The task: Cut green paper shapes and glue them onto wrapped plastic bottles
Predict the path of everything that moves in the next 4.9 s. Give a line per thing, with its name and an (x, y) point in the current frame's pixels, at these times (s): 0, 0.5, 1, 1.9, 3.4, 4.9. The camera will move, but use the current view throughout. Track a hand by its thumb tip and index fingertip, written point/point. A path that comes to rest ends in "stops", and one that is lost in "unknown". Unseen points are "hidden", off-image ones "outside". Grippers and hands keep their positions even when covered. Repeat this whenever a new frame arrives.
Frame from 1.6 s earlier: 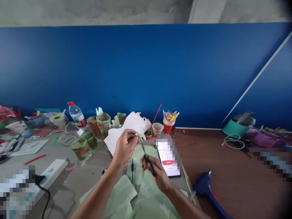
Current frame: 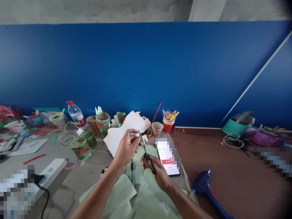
left hand: (140, 137)/(138, 134) (141, 137)/(138, 134) (142, 138)/(140, 139) (142, 135)/(138, 140) (138, 131)/(135, 136) (136, 131)/(134, 136)
right hand: (144, 162)/(147, 167) (145, 160)/(147, 167) (148, 159)/(149, 167) (151, 159)/(149, 168) (149, 162)/(149, 168) (148, 163)/(148, 169)

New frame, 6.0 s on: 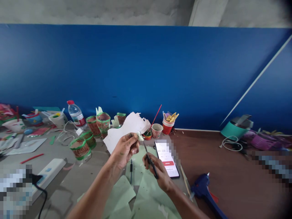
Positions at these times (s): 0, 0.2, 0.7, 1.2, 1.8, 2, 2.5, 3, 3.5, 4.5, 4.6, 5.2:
left hand: (140, 135)/(137, 140) (140, 135)/(137, 141) (137, 132)/(134, 137) (135, 132)/(133, 136) (137, 133)/(135, 138) (138, 133)/(135, 138) (141, 134)/(138, 139) (142, 135)/(140, 141) (143, 136)/(141, 142) stops

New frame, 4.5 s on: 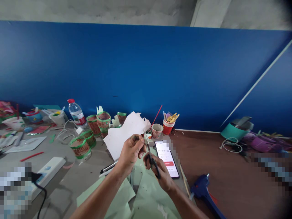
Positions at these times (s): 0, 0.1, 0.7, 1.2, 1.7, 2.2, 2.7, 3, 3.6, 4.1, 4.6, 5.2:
black-handled scissors: (151, 155) (151, 155) (151, 155) (151, 155) (151, 157) (162, 145) (163, 143) (163, 144) (163, 143) (165, 142) (148, 150) (145, 164)
small green paper cutout: (145, 138) (145, 138) (145, 138) (145, 138) (145, 138) (149, 139) (155, 145) (156, 146) (156, 146) (143, 134) (144, 134) (148, 137)
left hand: (146, 138)/(143, 143) (147, 138)/(143, 142) (146, 137)/(144, 142) (146, 137)/(143, 142) (146, 136)/(143, 142) (148, 138)/(144, 143) (153, 145)/(150, 149) (152, 145)/(150, 149) (153, 146)/(150, 150) (143, 135)/(141, 140) (144, 135)/(140, 139) (147, 137)/(144, 142)
right hand: (150, 162)/(150, 170) (150, 163)/(151, 170) (150, 164)/(150, 170) (151, 164)/(151, 169) (154, 165)/(150, 170) (157, 152)/(155, 151) (156, 149)/(157, 148) (156, 150)/(156, 148) (155, 150)/(157, 148) (159, 147)/(158, 148) (149, 156)/(151, 159) (146, 167)/(148, 166)

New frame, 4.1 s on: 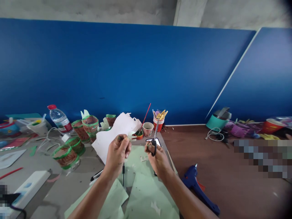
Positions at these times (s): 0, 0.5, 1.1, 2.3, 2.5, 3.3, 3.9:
black-handled scissors: (154, 140) (140, 150) (137, 164) (137, 168) (136, 168) stops
small green paper cutout: (131, 135) (132, 135) (135, 138) (136, 139) (134, 139) (131, 138) (145, 144)
left hand: (130, 136)/(129, 141) (131, 137)/(128, 141) (134, 138)/(132, 143) (134, 139)/(131, 145) (133, 139)/(130, 144) (130, 137)/(129, 144) (143, 143)/(141, 150)
right hand: (148, 146)/(148, 147) (140, 156)/(142, 159) (138, 167)/(141, 166) (138, 172)/(139, 171) (138, 171)/(139, 169) (134, 160)/(133, 153) (144, 146)/(144, 150)

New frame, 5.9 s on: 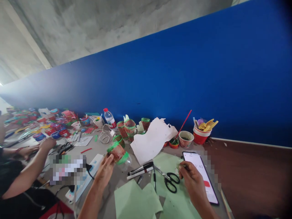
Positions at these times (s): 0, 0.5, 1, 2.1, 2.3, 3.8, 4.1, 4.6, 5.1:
small green paper cutout: (180, 163) (180, 163) (184, 159) (174, 175) (177, 183) hidden hidden hidden hidden
wrapped plastic bottle with green bands: (118, 153) (144, 161) (162, 168) (157, 164) (158, 165) hidden (161, 171) (160, 170) (163, 173)
blue hot glue gun: outside outside outside outside outside outside outside (199, 190) (196, 179)
left hand: (113, 155)/(114, 153) (140, 152)/(149, 155) (155, 155)/(167, 160) (153, 159)/(159, 157) (154, 160)/(160, 159) unknown
right hand: (178, 166)/(180, 166) (181, 164)/(181, 166) (186, 162)/(185, 162) (182, 183)/(171, 174) (185, 194)/(173, 181) outside outside/(264, 192) (195, 202)/(185, 194) (192, 185)/(185, 183)

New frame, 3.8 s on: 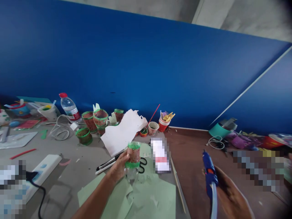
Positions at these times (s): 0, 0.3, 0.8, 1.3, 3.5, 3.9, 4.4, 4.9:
blue hot glue gun: (210, 173) (208, 165) (165, 166) (162, 159) stops
right hand: (211, 182)/(210, 168) (205, 175)/(195, 157) (161, 175)/(153, 172) (158, 164)/(153, 164) (156, 166)/(156, 156) (155, 164)/(156, 159) (155, 164)/(159, 166) (158, 163)/(158, 168)

